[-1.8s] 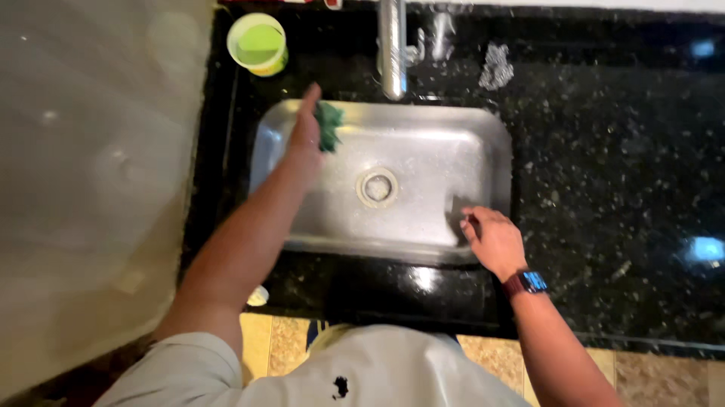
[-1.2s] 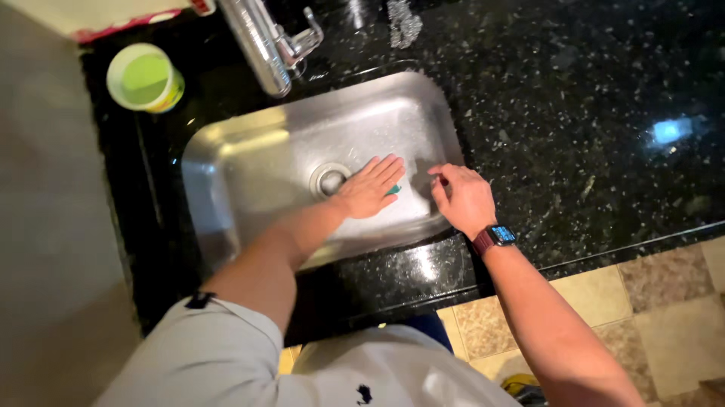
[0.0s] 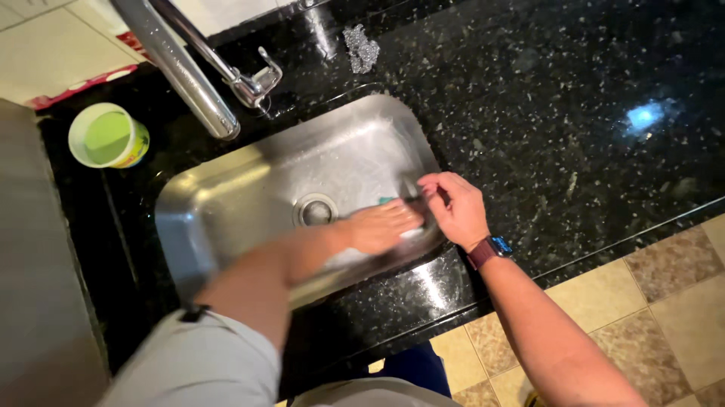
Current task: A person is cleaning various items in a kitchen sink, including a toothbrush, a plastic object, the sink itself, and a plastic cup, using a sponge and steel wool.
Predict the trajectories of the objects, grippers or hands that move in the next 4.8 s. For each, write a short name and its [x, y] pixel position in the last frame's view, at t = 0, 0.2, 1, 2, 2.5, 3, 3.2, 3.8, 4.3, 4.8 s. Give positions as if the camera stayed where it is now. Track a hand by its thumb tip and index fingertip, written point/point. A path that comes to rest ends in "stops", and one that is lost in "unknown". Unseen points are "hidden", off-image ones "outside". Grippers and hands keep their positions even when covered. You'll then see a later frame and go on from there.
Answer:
green scouring pad: [389, 205] [343, 165] hidden [305, 141] [319, 133] [178, 227] [200, 197] [197, 231] [188, 277] [228, 282]
left hand: [403, 229]/[412, 210] [365, 198]/[373, 172] [421, 240]/[431, 235] [299, 129]/[318, 113] [304, 133]/[318, 116] [191, 243]/[174, 227] [239, 203]/[200, 195] [241, 231]/[214, 221] [215, 268]/[199, 257] [258, 273]/[258, 262]
right hand: [429, 194]/[418, 186] [445, 189]/[428, 178] [445, 187]/[435, 186] [445, 184]/[428, 186] [440, 196]/[428, 200] [383, 223]/[373, 224] [353, 252]/[355, 246] [271, 287]/[277, 271] [272, 295]/[282, 280] [277, 294]/[288, 285]

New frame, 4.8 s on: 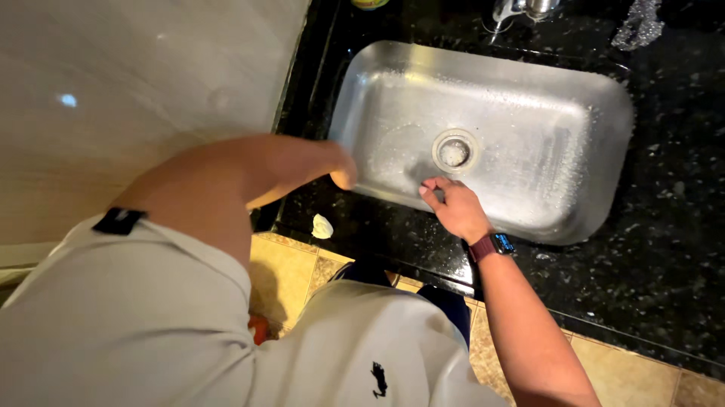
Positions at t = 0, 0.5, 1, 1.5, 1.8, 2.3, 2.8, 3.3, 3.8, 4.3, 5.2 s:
green scouring pad: [371, 156] [392, 180] [413, 204] [498, 176] [559, 198] [434, 134] [383, 103] [398, 172] [407, 99] [570, 169] [463, 189]
left hand: [392, 167]/[393, 160] [428, 212]/[423, 211] [412, 210]/[424, 213] [490, 194]/[507, 181] [537, 153]/[560, 125] [423, 155]/[437, 137] [382, 145]/[388, 124] [391, 187]/[411, 178] [422, 140]/[420, 107] [537, 201]/[547, 192] [354, 193]/[355, 181]
right hand: [421, 188]/[427, 189] [499, 192]/[493, 192] [540, 191]/[536, 186] [538, 187]/[534, 183] [541, 186]/[539, 182] [487, 175]/[491, 173] [447, 197]/[463, 173] [456, 200]/[465, 185] [459, 198]/[466, 187] [550, 189]/[548, 181] outside

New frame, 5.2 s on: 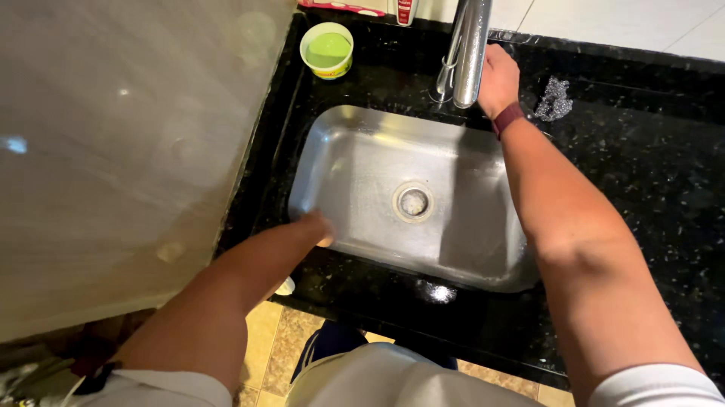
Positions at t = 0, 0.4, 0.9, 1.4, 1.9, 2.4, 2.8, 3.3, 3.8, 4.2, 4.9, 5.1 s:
green scouring pad: [422, 237] [389, 243] [432, 170] [427, 177] [423, 184] [422, 173] [431, 168] [417, 180] [417, 177] [417, 174] hidden hidden
left hand: [318, 241]/[320, 229] [401, 231]/[394, 233] [432, 174]/[436, 157] [433, 167]/[433, 164] [438, 162]/[435, 171] [445, 163]/[426, 177] [440, 174]/[431, 171] [440, 159]/[436, 174] [439, 176]/[429, 181] [431, 168]/[433, 162] [431, 151]/[424, 158] [435, 148]/[424, 155]
right hand: [479, 52]/[474, 67] [467, 158]/[474, 165] [468, 248]/[462, 243] [472, 248]/[468, 247] [475, 250]/[470, 247] [476, 248]/[472, 246] [476, 247]/[471, 243] [477, 247]/[472, 244] [465, 254]/[463, 246] [423, 199]/[426, 162] [399, 176]/[402, 146] [398, 172]/[400, 144]

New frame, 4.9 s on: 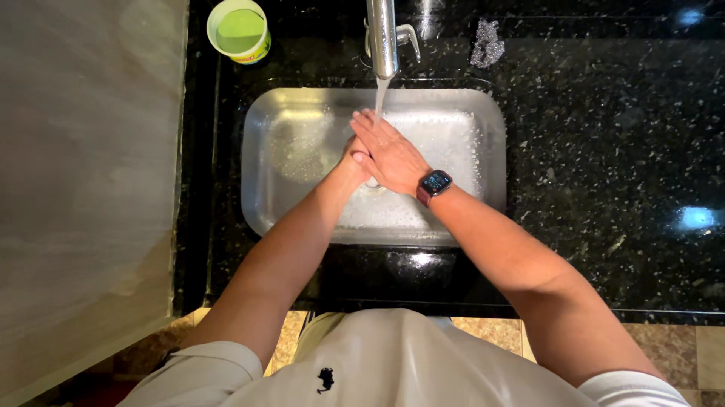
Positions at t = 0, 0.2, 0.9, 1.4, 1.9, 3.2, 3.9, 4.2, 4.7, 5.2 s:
green scouring pad: hidden hidden hidden hidden [394, 133] [388, 151] [375, 130] [375, 140] [380, 125] [382, 125]
left hand: [383, 120]/[377, 127] [386, 115]/[377, 124] [399, 106]/[397, 127] [390, 122]/[380, 125] [385, 116]/[388, 129] [378, 113]/[389, 122] [362, 96]/[379, 94] [366, 95]/[382, 100] [366, 86]/[391, 87] [393, 113]/[405, 112]
right hand: [355, 155]/[350, 122] [352, 151]/[348, 120] [366, 109]/[361, 96] [360, 119]/[354, 108] [379, 111]/[371, 103] [392, 115]/[381, 116] [381, 133]/[380, 139] [386, 141]/[383, 135] [399, 135]/[390, 136] [377, 121]/[365, 115]

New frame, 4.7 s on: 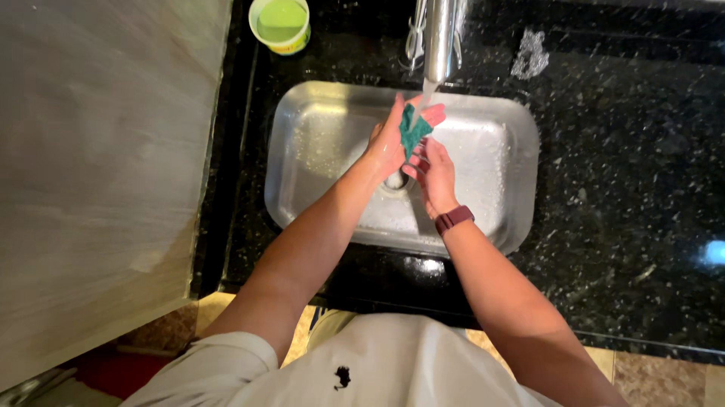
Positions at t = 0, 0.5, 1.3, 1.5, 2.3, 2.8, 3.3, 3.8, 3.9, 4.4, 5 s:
green scouring pad: [413, 130] [414, 130] [414, 131] [411, 131] [398, 129] [387, 128] [358, 187] [360, 178] [359, 175] [348, 170] [301, 156]
chrome faucet handle: [458, 45] [458, 45] [458, 45] [458, 45] [453, 25] [448, 34] stops
left hand: [405, 90]/[428, 94] [426, 120]/[438, 119] [418, 120]/[417, 111] [410, 102]/[417, 128] [399, 123]/[393, 142] [397, 139]/[381, 152] [366, 181]/[366, 179] [360, 177]/[353, 167] [357, 173]/[350, 165] [344, 148]/[339, 134] [301, 143]/[297, 127]
right hand: [428, 142]/[419, 142] [410, 125]/[397, 118] [441, 111]/[431, 108] [428, 118]/[416, 117] [463, 13]/[447, 46] [429, 114]/[424, 124] [392, 191]/[390, 183] [382, 168]/[377, 172] [381, 171]/[375, 166] [355, 160]/[359, 166] [399, 210]/[405, 210]

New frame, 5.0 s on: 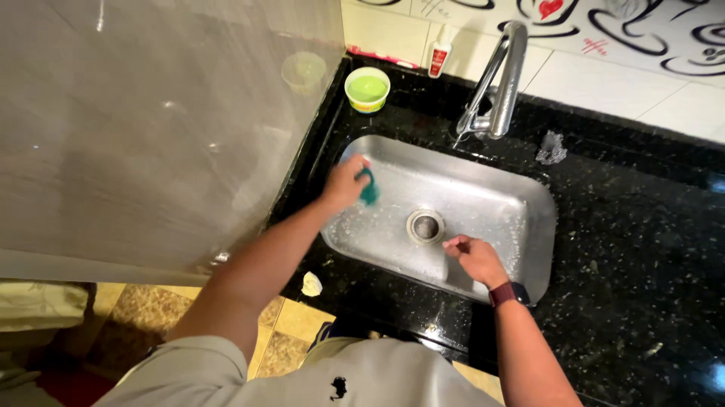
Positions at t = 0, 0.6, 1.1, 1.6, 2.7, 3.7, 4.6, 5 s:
green scouring pad: [368, 187] [354, 95] stops
translucent plastic mug: hidden hidden hidden outside [495, 202] [448, 201] [449, 195] [450, 191]
left hand: [369, 177]/[370, 165] [360, 154]/[354, 142] [448, 113]/[442, 129] unknown
right hand: [442, 247]/[445, 251] [428, 248]/[425, 221] [438, 189]/[443, 213] [501, 139]/[490, 177] [471, 217]/[503, 186] [437, 212]/[455, 188] [438, 198]/[459, 174] [438, 196]/[461, 173]

